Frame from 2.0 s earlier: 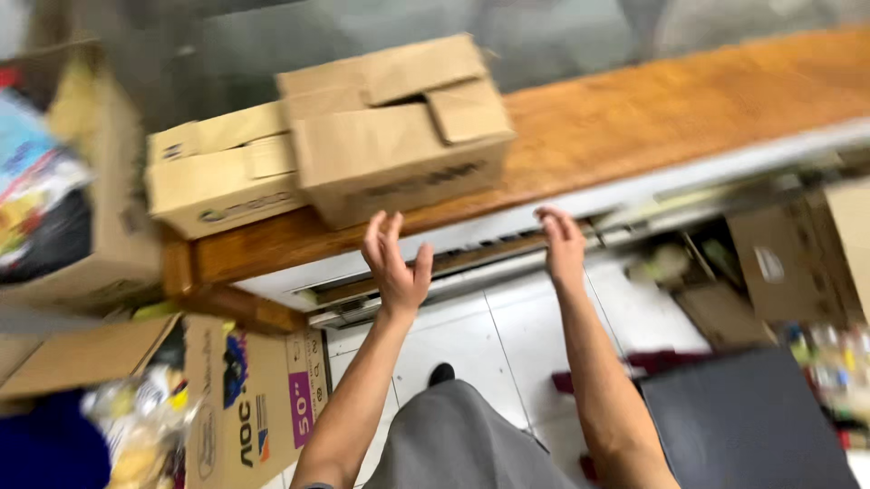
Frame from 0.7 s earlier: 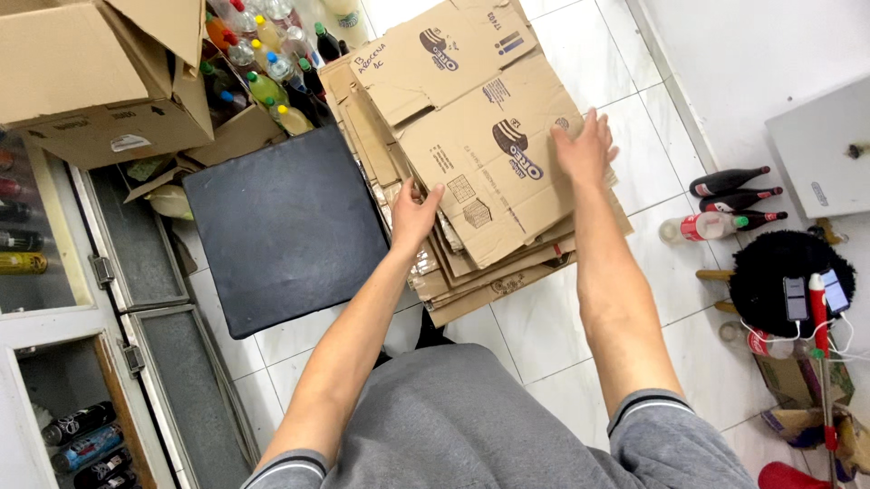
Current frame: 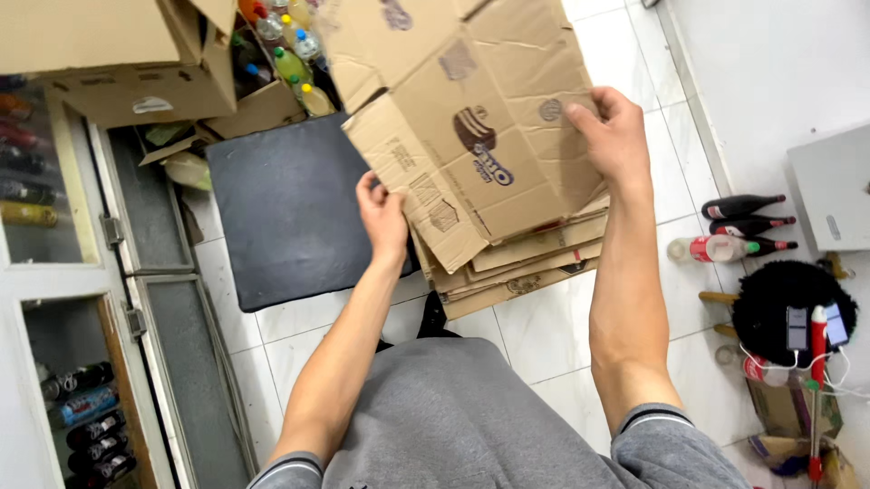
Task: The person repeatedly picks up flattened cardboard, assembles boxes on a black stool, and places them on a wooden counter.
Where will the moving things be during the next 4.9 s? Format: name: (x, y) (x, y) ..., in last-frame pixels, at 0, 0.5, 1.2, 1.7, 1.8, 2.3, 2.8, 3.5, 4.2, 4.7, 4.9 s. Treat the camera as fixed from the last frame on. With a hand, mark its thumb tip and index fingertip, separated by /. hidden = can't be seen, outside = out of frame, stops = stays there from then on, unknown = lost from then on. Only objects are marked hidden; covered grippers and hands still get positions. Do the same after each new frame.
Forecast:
Oreo cardboard box: (462, 109) (224, 173) (221, 218) (252, 189) (246, 188) (246, 187) (256, 187) (274, 193) (271, 190) (293, 168) (297, 180)
left hand: (402, 197)/(377, 170) (244, 220)/(179, 204) (221, 234)/(197, 217) (230, 231)/(216, 158) (226, 226)/(216, 146) (171, 188)/(129, 144) (152, 203)/(166, 177) (240, 202)/(242, 176) (189, 178)/(163, 171) (240, 220)/(232, 206) (234, 226)/(188, 186)
right hand: (568, 104)/(577, 93) (306, 173)/(319, 158) (280, 195)/(296, 194) (326, 166)/(347, 152) (314, 172)/(329, 157) (323, 171)/(289, 130) (260, 235)/(256, 182) (282, 238)/(267, 215) (330, 147)/(352, 147) (369, 168)/(384, 169) (378, 190)/(387, 174)

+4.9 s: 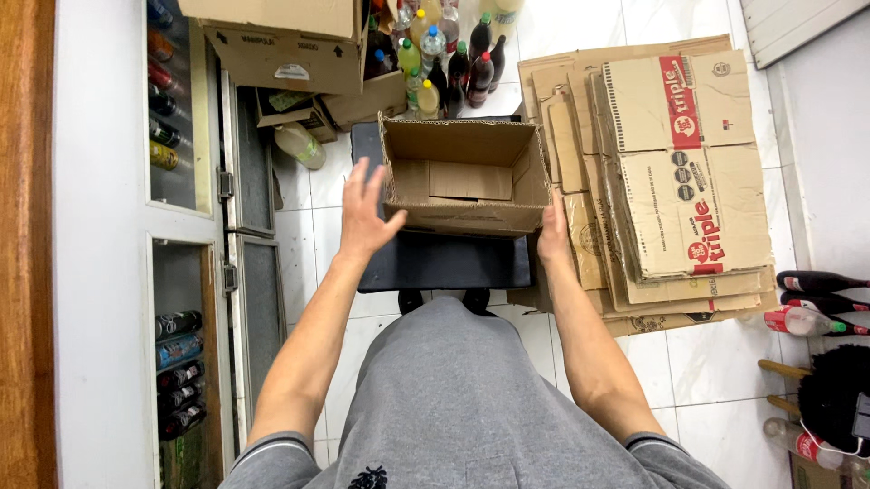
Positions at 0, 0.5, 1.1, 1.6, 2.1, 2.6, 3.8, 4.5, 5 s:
Oreo cardboard box: (465, 177) (458, 178) (459, 177) (451, 174) (438, 177) (452, 183) (462, 182) (450, 182) (256, 160)
left hand: (400, 210)/(374, 164) (425, 206)/(420, 143) (434, 204)/(412, 169) (421, 198)/(421, 133) (361, 195)/(349, 142) (367, 201)/(379, 171) (424, 206)/(405, 160) (396, 188)/(368, 182) (195, 244)/(159, 230)
right hand: (558, 204)/(550, 188) (564, 207)/(558, 201) (562, 206)/(554, 205) (500, 213)/(505, 188) (486, 175)/(470, 131) (437, 222)/(426, 186) (471, 192)/(480, 167) (516, 191)/(529, 163) (365, 114)/(347, 70)

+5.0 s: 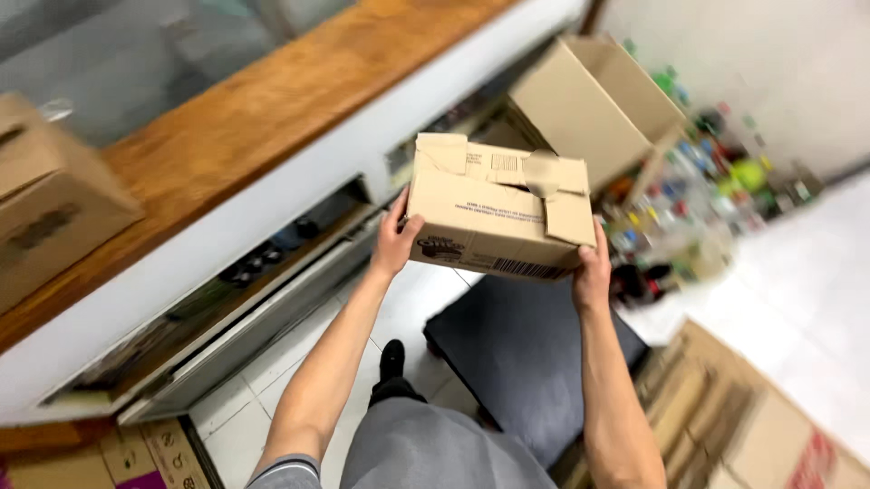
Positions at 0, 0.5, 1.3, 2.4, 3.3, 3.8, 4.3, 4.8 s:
Oreo cardboard box: (499, 206) (199, 102) (98, 81) hidden hidden hidden hidden (264, 147)
cardboard box with red Triple label: (795, 448) (795, 448) (795, 448) (795, 448) outside outside (772, 343) (605, 292)
left hand: (425, 213)/(411, 185) (162, 152)/(138, 140) (169, 159)/(133, 137) (559, 362)/(569, 355) outside/(708, 458) (653, 424)/(658, 399) (533, 323)/(532, 269) (501, 325)/(516, 316)
right hand: (584, 249)/(598, 216) (336, 85)/(334, 56) (274, 83)/(260, 55) (640, 415)/(629, 415) outside outside (596, 332)/(604, 330) (523, 335)/(530, 341)

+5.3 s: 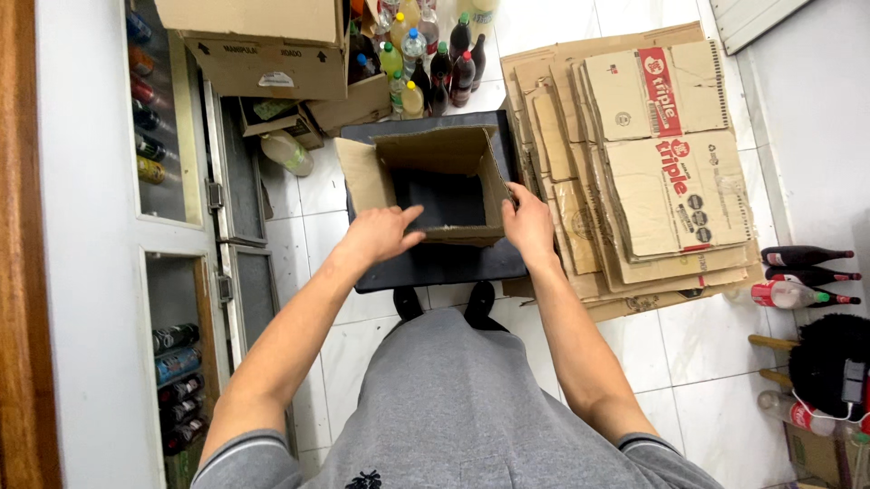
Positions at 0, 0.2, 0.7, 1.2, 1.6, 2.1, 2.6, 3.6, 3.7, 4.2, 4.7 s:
cardboard box with red Triple label: (432, 185) (443, 188) (456, 184) (458, 197) (464, 200) (457, 203) (466, 200) (466, 187) (470, 185) (453, 189) (441, 203)
left hand: (421, 231)/(419, 212) (425, 209)/(427, 198) (428, 216)/(432, 144) (397, 203)/(378, 165) (396, 200)/(403, 177) (431, 206)/(424, 187) (435, 179)/(427, 157) (381, 183)/(385, 181) (403, 202)/(389, 180) (413, 243)/(437, 211) (404, 218)/(401, 173)
right hand: (504, 204)/(507, 185) (528, 191)/(527, 176) (487, 234)/(487, 203) (487, 170)/(469, 133) (440, 244)/(434, 192) (451, 244)/(439, 225) (452, 238)/(465, 186) (553, 169)/(520, 176) (541, 170)/(518, 170) (500, 211)/(507, 193) (514, 206)/(515, 191)

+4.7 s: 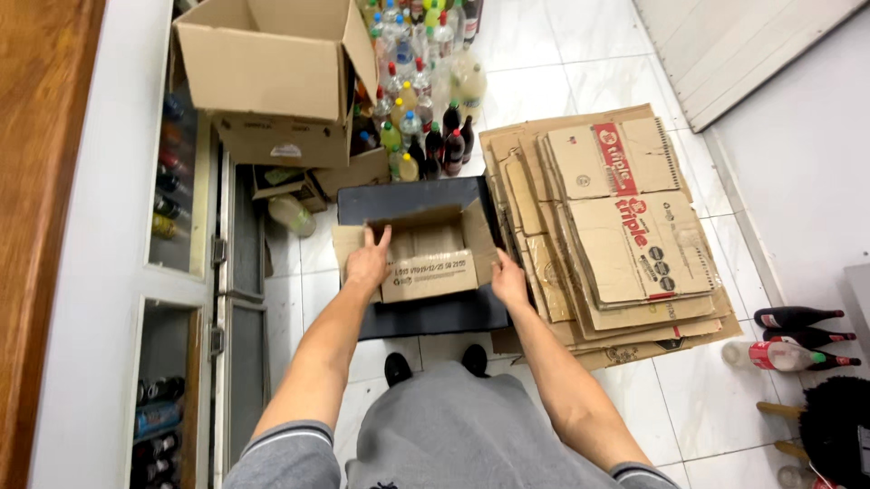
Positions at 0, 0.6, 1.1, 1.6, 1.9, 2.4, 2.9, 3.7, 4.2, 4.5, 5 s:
cardboard box with red Triple label: (424, 254) (420, 259) (431, 259) (438, 262) (440, 262) (445, 262) (443, 262) (181, 195) outside outside outside
left hand: (392, 269)/(390, 229) (379, 258)/(374, 221) (372, 266)/(367, 238) (392, 274)/(393, 263) (416, 264)/(413, 249) (429, 264)/(415, 245) (414, 277)/(399, 275) (179, 291)/(131, 296) (12, 311)/outside (23, 297)/outside (13, 297)/outside
right hand: (494, 259)/(495, 246) (448, 276)/(445, 268) (432, 271)/(412, 249) (438, 298)/(423, 271) (438, 301)/(425, 285) (447, 293)/(473, 250) (472, 275)/(497, 252) (231, 199)/(233, 159) outside outside outside

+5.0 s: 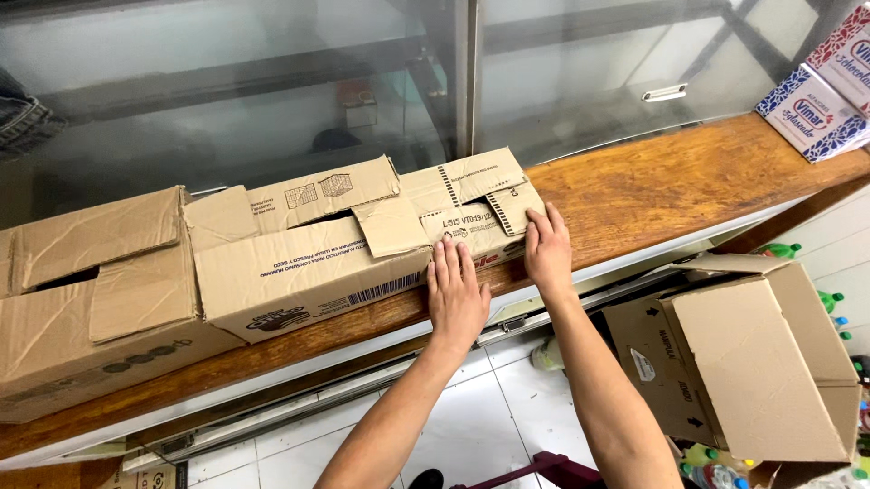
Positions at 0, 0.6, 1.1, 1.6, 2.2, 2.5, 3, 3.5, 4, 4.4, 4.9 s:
left hand: (486, 289)/(463, 246) (555, 382)/(549, 333) outside outside outside outside outside outside outside outside outside
right hand: (532, 224)/(527, 211) (578, 351)/(582, 335) outside outside outside outside outside outside outside outside outside

